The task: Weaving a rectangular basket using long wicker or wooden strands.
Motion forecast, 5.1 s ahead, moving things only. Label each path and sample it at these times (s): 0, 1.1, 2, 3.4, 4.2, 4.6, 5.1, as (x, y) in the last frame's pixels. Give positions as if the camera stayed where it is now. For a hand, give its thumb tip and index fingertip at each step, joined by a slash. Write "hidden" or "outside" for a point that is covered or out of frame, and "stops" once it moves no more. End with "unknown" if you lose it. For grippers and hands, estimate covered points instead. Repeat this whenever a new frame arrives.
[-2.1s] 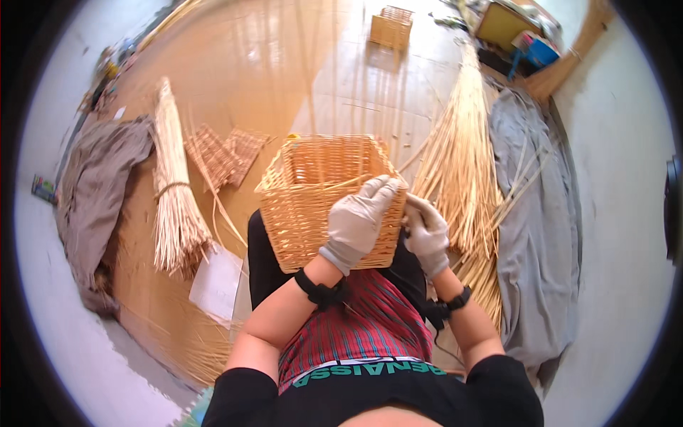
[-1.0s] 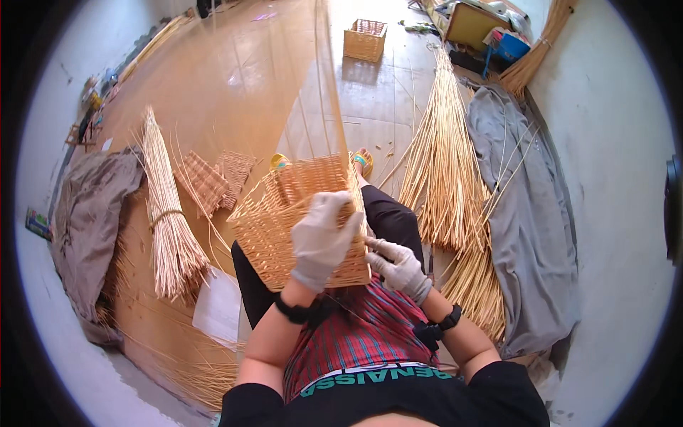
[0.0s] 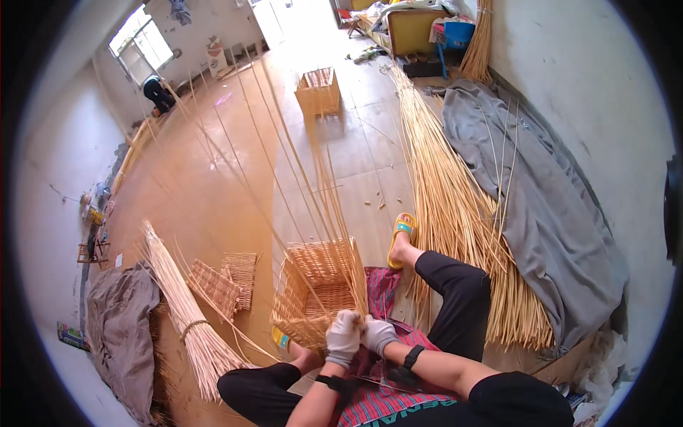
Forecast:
rectangular wicker basket with long upright strands: (318, 290) (305, 248) (305, 248) (305, 248) (303, 251) (311, 265) (317, 273)
teal and black cordless drill: hidden (544, 393) (537, 390) (377, 354) (412, 315) (393, 310) (385, 303)
left hand: (362, 324)/(356, 316) (257, 374)/(252, 356) (217, 351)/(213, 338) (351, 353)/(379, 333) (329, 282)/(315, 272) (343, 297)/(333, 297) (355, 304)/(341, 304)
right hand: (358, 329)/(366, 326) (454, 356)/(453, 359) (556, 380)/(561, 381) (397, 364)/(386, 336) (399, 339)/(402, 336) (392, 332)/(386, 315) (390, 323)/(388, 309)

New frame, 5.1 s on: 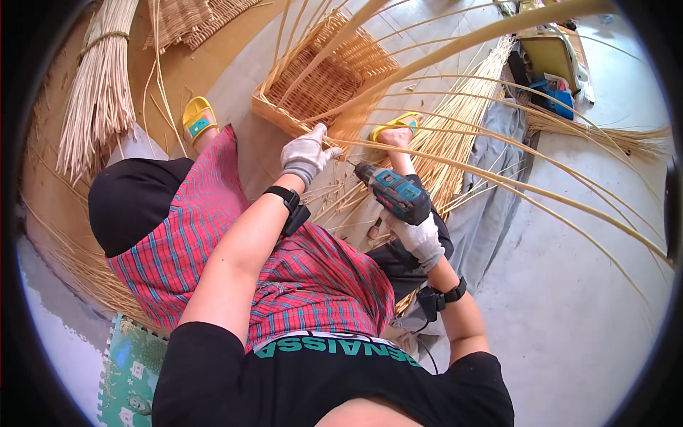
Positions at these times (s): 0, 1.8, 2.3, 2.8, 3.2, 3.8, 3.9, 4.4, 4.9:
rectangular wicker basket with long upright strands: (326, 81) (329, 84) (329, 84) (326, 81) (327, 83) (353, 114) stops
teal and black cordless drill: (398, 195) (391, 189) (392, 183) (402, 181) (420, 235) (384, 227) (385, 218) (386, 209) (384, 210)
left hand: (340, 152)/(321, 136) (343, 154)/(327, 142) (342, 155)/(329, 138) (340, 149)/(325, 137) (260, 111)/(260, 114) (335, 162)/(321, 160) (336, 164)/(322, 160) (338, 170)/(325, 165) (339, 171)/(325, 168)
right hand: (383, 217)/(388, 199) (383, 209)/(384, 198) (382, 202)/(382, 189) (396, 204)/(396, 187) (398, 252)/(399, 248) (374, 245)/(377, 227) (375, 239)/(377, 223) (371, 236)/(375, 222) (371, 230)/(373, 214)

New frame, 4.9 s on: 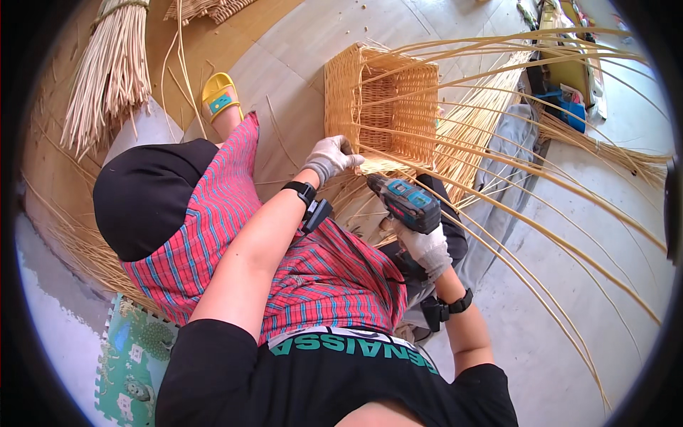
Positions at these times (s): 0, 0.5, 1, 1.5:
rectangular wicker basket with long upright strands: (381, 109) (383, 109) (380, 109) (365, 95)
teal and black cordless drill: (408, 204) (406, 201) (402, 194) (404, 232)
left hand: (361, 160)/(347, 156) (362, 163)/(348, 157) (360, 161)/(345, 154) (343, 127)/(342, 134)
right hand: (393, 223)/(396, 207) (394, 219)/(393, 203) (391, 218)/(395, 205) (380, 249)/(382, 228)

